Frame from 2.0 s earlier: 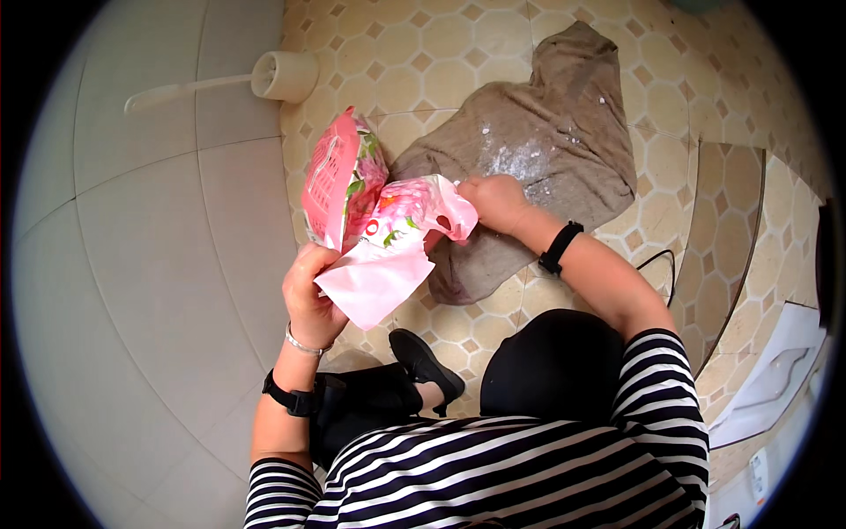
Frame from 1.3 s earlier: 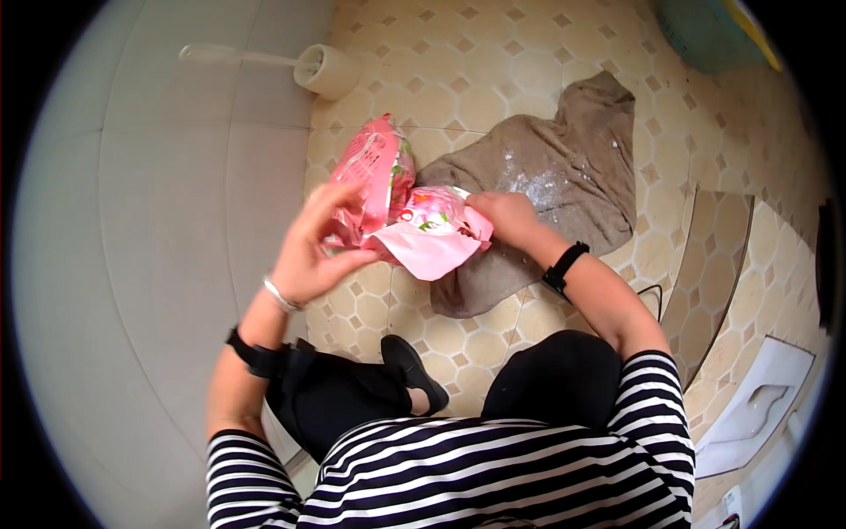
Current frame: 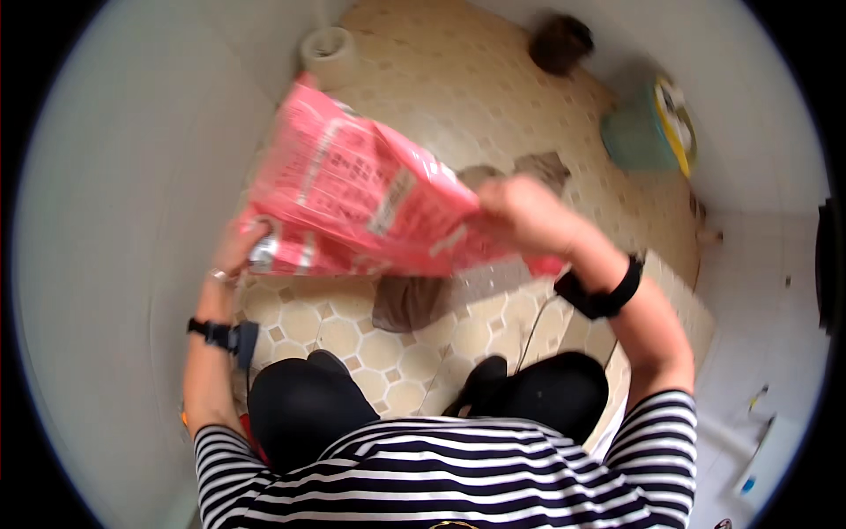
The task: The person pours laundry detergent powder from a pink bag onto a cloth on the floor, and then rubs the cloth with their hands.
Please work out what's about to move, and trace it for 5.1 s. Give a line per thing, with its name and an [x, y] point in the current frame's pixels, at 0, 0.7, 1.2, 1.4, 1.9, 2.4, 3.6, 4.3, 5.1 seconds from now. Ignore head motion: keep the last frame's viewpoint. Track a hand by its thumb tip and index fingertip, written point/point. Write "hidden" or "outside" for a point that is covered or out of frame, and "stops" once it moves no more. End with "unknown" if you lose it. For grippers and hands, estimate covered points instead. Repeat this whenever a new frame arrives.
pink laundry detergent bag: [368, 201] [523, 177] [551, 184] [527, 188] [418, 186] [425, 200] [543, 255] [544, 259] [623, 286]
left hand: [265, 223]/[269, 218] [321, 158]/[342, 131] [334, 194]/[362, 175] [281, 231]/[304, 227] [242, 233]/[250, 219] [226, 185]/[232, 160] [475, 232]/[475, 214] [450, 252]/[445, 177] unknown
right hand: [474, 226]/[467, 217] [591, 190]/[589, 175] [598, 201]/[599, 192] [599, 207]/[600, 200] [571, 193]/[581, 200] [577, 197]/[594, 195] [624, 197]/[624, 197] [628, 230]/[632, 225] [660, 239]/[662, 228]

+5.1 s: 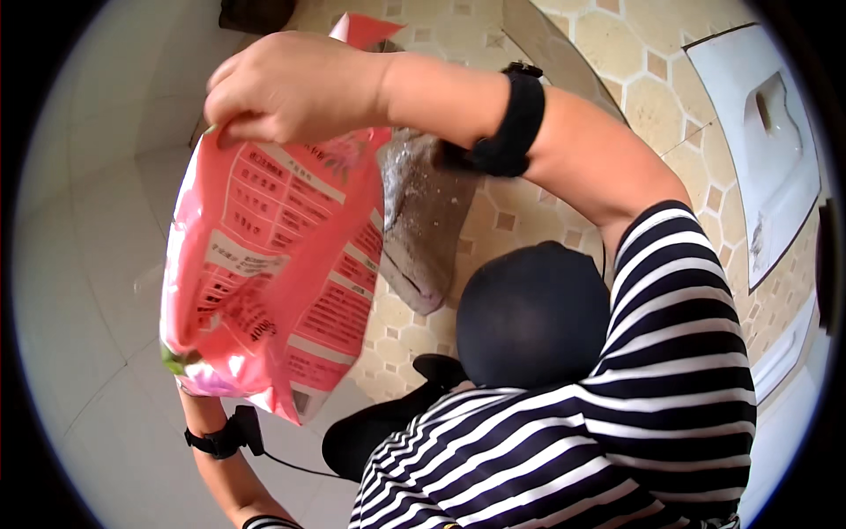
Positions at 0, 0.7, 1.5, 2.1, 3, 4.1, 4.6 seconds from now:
pink laundry detergent bag: [278, 251] [234, 243] [232, 267] [238, 258] [255, 262] [252, 294] [253, 291]
right hand: [226, 162]/[212, 160] [427, 165]/[427, 158] [369, 213]/[362, 209] [367, 189]/[360, 182] [339, 200]/[346, 186] [325, 199]/[337, 188] [337, 199]/[346, 187]

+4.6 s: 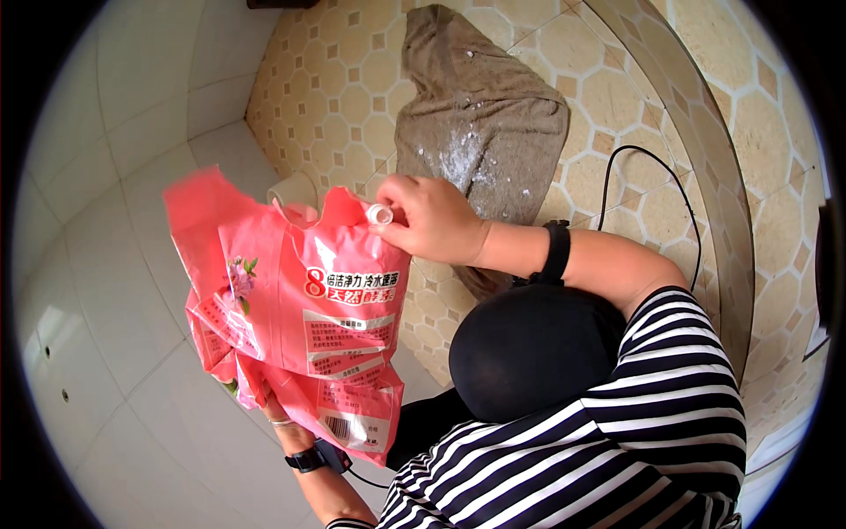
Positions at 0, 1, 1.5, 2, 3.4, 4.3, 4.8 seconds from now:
pink laundry detergent bag: [301, 304] [410, 273] [419, 279] [413, 282] [314, 279] [294, 236] [302, 230]
left hand: [254, 372]/[260, 340] [367, 325]/[373, 311] [383, 321]/[386, 308] [389, 324]/[387, 315] [268, 416]/[241, 394] [269, 430]/[219, 399] [271, 421]/[211, 385]
right hand: [380, 217]/[390, 200] [498, 216]/[507, 207] [493, 220]/[497, 205] [477, 232]/[487, 217] [447, 195]/[442, 201] [460, 159]/[440, 164] [455, 161]/[427, 170]

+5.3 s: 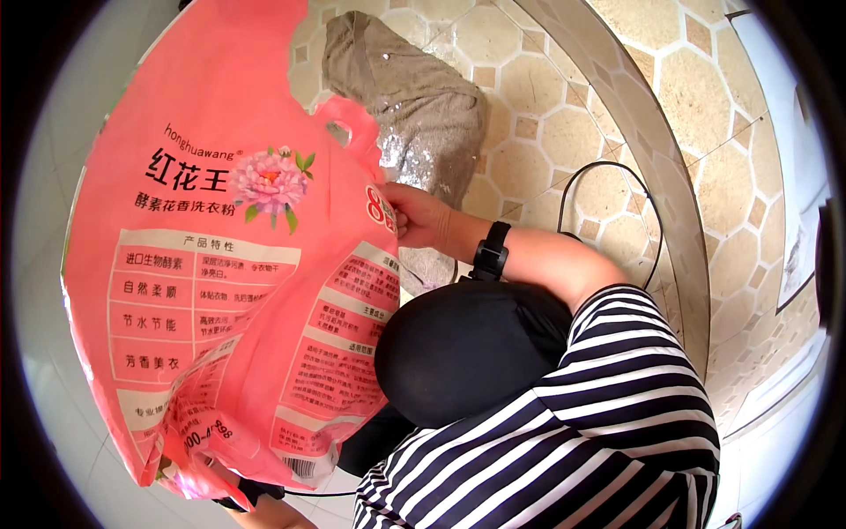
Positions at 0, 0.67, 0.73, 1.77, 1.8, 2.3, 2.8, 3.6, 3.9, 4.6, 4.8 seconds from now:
pink laundry detergent bag: [231, 258] [224, 268] [227, 268] [290, 347] [287, 346] [275, 338] [252, 305] [222, 203] [233, 221] [195, 271] [189, 284]
brown cloth: [420, 130] [420, 130] [420, 130] [420, 130] [420, 130] [420, 130] [420, 130] [420, 130] [420, 130] [371, 167] [374, 183]
left hand: [240, 454]/[169, 420] [194, 438]/[165, 427] [193, 437]/[166, 427] [237, 467]/[223, 457] [237, 468]/[223, 457] [237, 460]/[223, 449] [220, 443]/[206, 433] [179, 390]/[164, 379] [182, 400]/[166, 388] [201, 428]/[183, 417] [209, 434]/[191, 423]
right hand: [373, 181]/[373, 197] [361, 180]/[356, 201] [358, 190]/[356, 210] [373, 282]/[377, 288] [373, 282]/[376, 287] [359, 268]/[368, 281] [327, 220]/[326, 234] [331, 115]/[327, 137] [370, 105]/[381, 99] [364, 184]/[362, 182] [420, 264]/[414, 263]

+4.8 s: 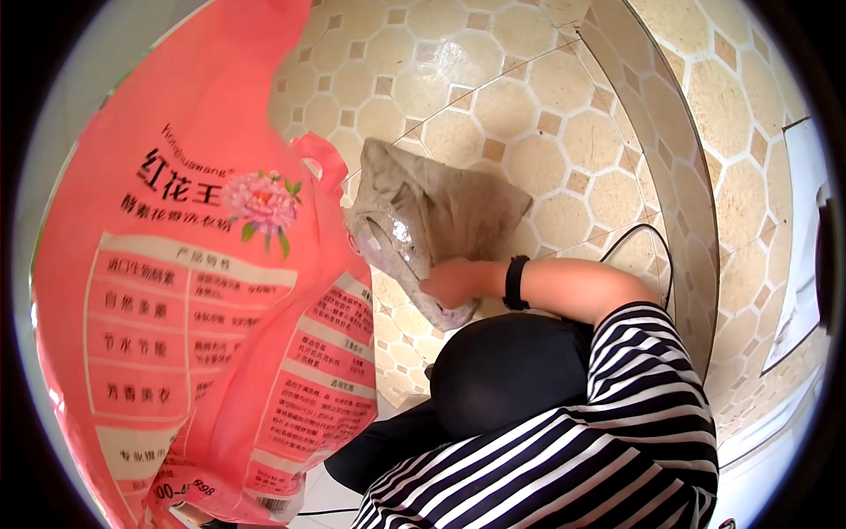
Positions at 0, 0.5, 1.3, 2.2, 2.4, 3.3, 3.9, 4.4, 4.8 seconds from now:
pink laundry detergent bag: [201, 278] [277, 290] [290, 306] [278, 283] [270, 274] [262, 278] [329, 304] [301, 296] [297, 318]
right hand: [445, 290]/[436, 288] [402, 213]/[381, 238] [409, 225]/[392, 244] [374, 202]/[371, 224] [373, 211]/[377, 223] [348, 196]/[342, 219] [434, 235]/[423, 256] [409, 211]/[397, 231] [411, 253]/[402, 275]

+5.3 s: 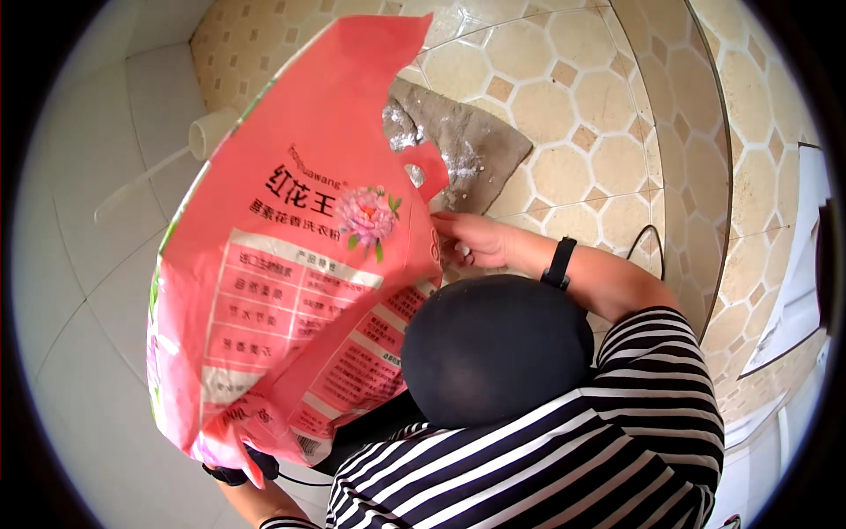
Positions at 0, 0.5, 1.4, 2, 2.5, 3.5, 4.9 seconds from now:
pink laundry detergent bag: [297, 264] hidden hidden [267, 284] [270, 288] [297, 291] [296, 271]
brown cloth: [456, 159] [456, 159] [419, 188] [398, 190] stops
right hand: [425, 219]/[413, 226] [379, 186]/[376, 187] [420, 220]/[409, 206] [361, 197]/[352, 225] [361, 200]/[348, 216] [397, 241]/[394, 251] [386, 214]/[389, 225]

